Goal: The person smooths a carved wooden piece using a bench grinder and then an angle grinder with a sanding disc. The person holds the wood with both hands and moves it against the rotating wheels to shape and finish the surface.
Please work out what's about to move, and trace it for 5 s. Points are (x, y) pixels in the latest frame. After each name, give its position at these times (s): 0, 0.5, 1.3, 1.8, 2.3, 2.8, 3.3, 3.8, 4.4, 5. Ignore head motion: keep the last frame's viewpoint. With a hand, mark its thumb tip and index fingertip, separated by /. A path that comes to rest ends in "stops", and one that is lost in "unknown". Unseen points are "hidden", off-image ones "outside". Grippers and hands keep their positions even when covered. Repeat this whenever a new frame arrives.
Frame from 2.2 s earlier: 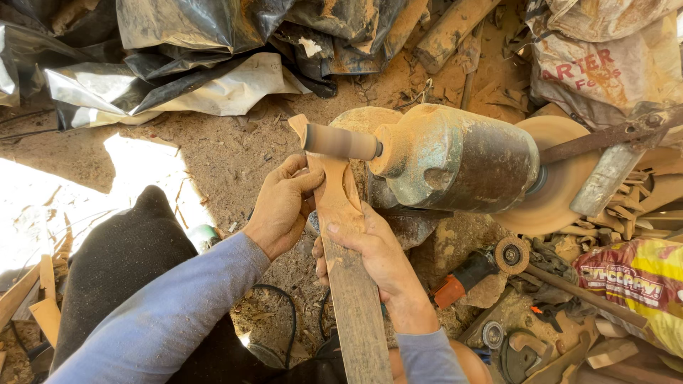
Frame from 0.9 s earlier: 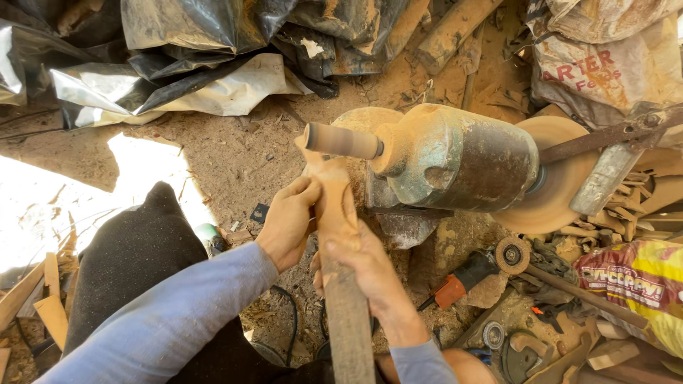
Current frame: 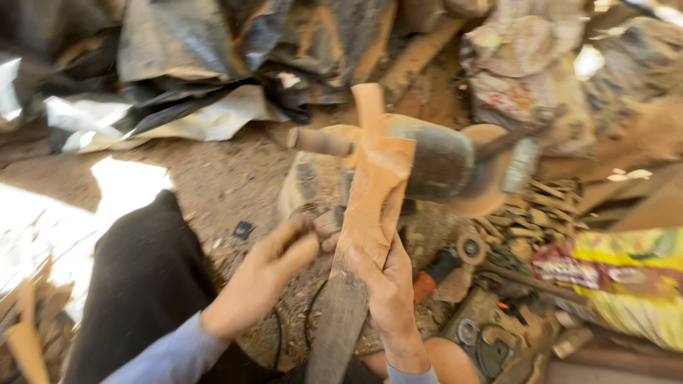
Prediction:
long carved wooden piece: (348, 293) (387, 243) (274, 158) (242, 136) (238, 135) (282, 142) (341, 155) (420, 186) (441, 217) (180, 208)
left hand: (315, 242)/(325, 240) (359, 230)/(364, 216) (242, 147)/(257, 137) (211, 125)/(233, 115) (220, 132)/(245, 133) (254, 168)/(276, 148) (295, 247)/(314, 201) (354, 262)/(373, 232) (374, 277)/(390, 226) (229, 224)/(217, 211)
right hand: (354, 251)/(350, 223) (536, 303)/(521, 253) (349, 288)/(337, 256) (270, 336)/(274, 308) (251, 317)/(267, 252) (272, 313)/(263, 285) (297, 336)/(277, 301) (317, 335)/(304, 290) (343, 307)/(333, 295) (370, 279)/(367, 271)

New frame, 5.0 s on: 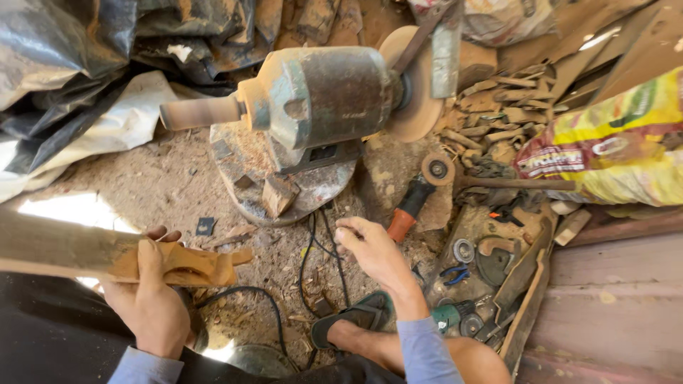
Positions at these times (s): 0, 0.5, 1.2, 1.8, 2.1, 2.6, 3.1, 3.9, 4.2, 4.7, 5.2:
long carved wooden piece: (75, 251) (258, 165) (360, 194) (107, 91) (143, 92) (238, 34) (158, 218) (423, 283) (401, 283) (424, 286) (403, 280)
bench grinder mounted on a log: (326, 96) (326, 96) (326, 96) (319, 77) (346, 112) (342, 104) (323, 102) stops
left hand: (144, 244)/(130, 234) (268, 263)/(272, 251) (327, 288)/(287, 232) (184, 149)/(140, 150) (209, 162)/(183, 156) (246, 78)/(237, 69) (174, 215)/(148, 204) (410, 359)/(393, 305) (384, 370)/(373, 327) (388, 351)/(368, 310) (388, 348)/(363, 299)
right hand: (338, 234)/(335, 225) (333, 232)/(322, 223) (354, 231)/(351, 210) (361, 138)/(353, 135) (368, 140)/(358, 140) (368, 178)/(359, 175) (415, 241)/(412, 239) (493, 214)/(472, 201) (456, 213)/(448, 194) (515, 225)/(494, 211) (455, 230)/(443, 213)

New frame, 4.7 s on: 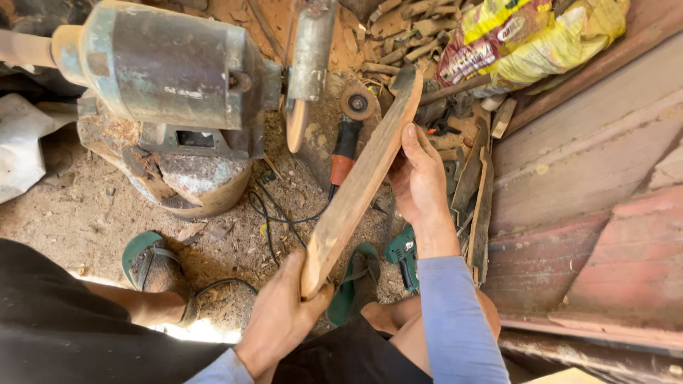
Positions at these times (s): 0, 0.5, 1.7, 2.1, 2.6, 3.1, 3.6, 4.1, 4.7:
long carved wooden piece: (344, 219) (325, 222) (313, 180) (308, 172) (305, 173) (300, 202) (339, 225) (340, 223) (369, 224)
left hand: (326, 290)/(303, 259) (322, 287)/(296, 251) (330, 197)/(322, 184) (327, 182)/(316, 170) (325, 187)/(315, 175) (320, 228)/(301, 207) (241, 182)/(234, 188) (202, 130)/(182, 154) (202, 128)/(177, 152)
right hand: (409, 129)/(391, 123) (364, 155)/(353, 143) (326, 122)/(318, 108) (317, 117)/(309, 105) (316, 119)/(307, 109) (308, 151)/(301, 137) (344, 170)/(334, 165) (349, 173)/(338, 169) (383, 189)/(380, 183)

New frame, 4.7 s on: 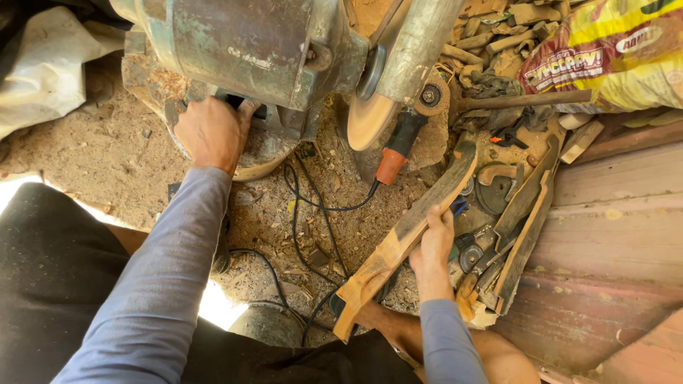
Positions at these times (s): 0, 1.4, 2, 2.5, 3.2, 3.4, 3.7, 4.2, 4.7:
long carved wooden piece: (403, 237) hidden (343, 236) (343, 236) (343, 236) (343, 236) (343, 236) (343, 236) (342, 243)
bench grinder mounted on a log: (245, 45) (245, 45) (245, 45) (254, 39) outside (246, 23) (252, 33) (220, 25) (238, 77)
orange and black angle grinder: (406, 132) (406, 132) (406, 132) (406, 132) (406, 132) (406, 132) (406, 132) (406, 132) (415, 146)
thin wooden wedge: hidden (180, 212) (26, 228) (286, 228) (290, 198) (255, 206) stops
left hand: (255, 104)/(222, 125) (184, 170)/(182, 170) (72, 275)/(51, 239) (336, 60)/(325, 7) (318, 45)/(316, 2) (337, 78)/(336, 33) (345, 112)/(347, 65) (305, 106)/(312, 67) (337, 246)/(333, 243)
right hand: (435, 210)/(431, 201) (402, 234)/(404, 221) (263, 324)/(258, 286) (292, 235)/(286, 238) (285, 200)/(290, 197) (273, 196)/(274, 191) (268, 207)/(265, 205) (366, 231)/(362, 230) (394, 151)/(415, 152)

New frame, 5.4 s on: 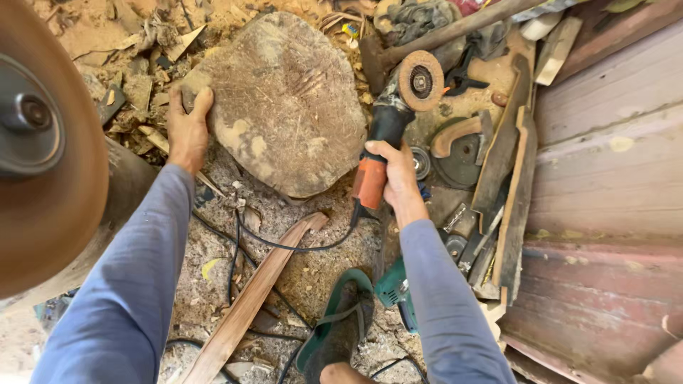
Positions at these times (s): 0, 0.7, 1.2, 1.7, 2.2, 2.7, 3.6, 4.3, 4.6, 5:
long carved wooden piece: (245, 309) (245, 309) (238, 325) outside outside outside outside (91, 352) (108, 358) (93, 363)
orange and black angle grinder: (387, 130) (357, 260) hidden hidden outside hidden hidden outside outside outside
flat round wooden slab: (280, 105) (268, 223) (277, 186) stops
left hand: (211, 97)/(186, 87) (196, 221)/(171, 208) (210, 356)/(226, 312) outside outside (67, 374)/(80, 345) outside (12, 382)/outside outside/(3, 382) outside
right hand: (368, 146)/(375, 136) (352, 239)/(369, 219) (471, 306)/(422, 277) outside/(519, 347) outside outside/(361, 353) (370, 374)/(348, 344) (283, 382)/(307, 342) outside/(296, 348) outside

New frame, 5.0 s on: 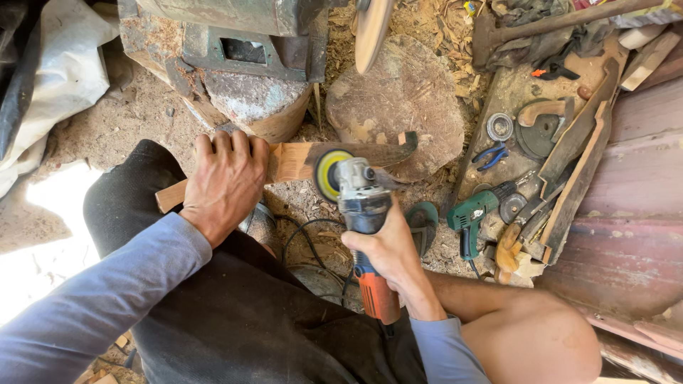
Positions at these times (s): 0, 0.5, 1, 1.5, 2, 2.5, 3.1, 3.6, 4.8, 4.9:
long carved wooden piece: (290, 162) (298, 159) (300, 158) (294, 160) (297, 156) (300, 156) (298, 157) (290, 158) (294, 142) (295, 131)
orange and black angle grinder: (366, 222) (403, 212) (403, 206) (365, 214) (388, 209) (435, 195) (427, 193) (449, 177) (448, 188) (447, 184)
left hand: (255, 159)/(240, 156) (257, 158)/(244, 157) (253, 157)/(245, 153) (251, 157)/(241, 156) (259, 155)/(247, 154) (253, 158)/(241, 153) (255, 159)/(238, 154) (244, 168)/(232, 148) (253, 140)/(267, 120) (256, 126)/(273, 107)
right hand: (344, 239)/(361, 203) (381, 226)/(400, 198) (379, 218)/(399, 190) (345, 234)/(362, 198) (371, 221)/(388, 195) (413, 198)/(425, 182) (409, 204)/(425, 182) (433, 178)/(446, 164) (428, 192)/(443, 174) (428, 189)/(443, 171)

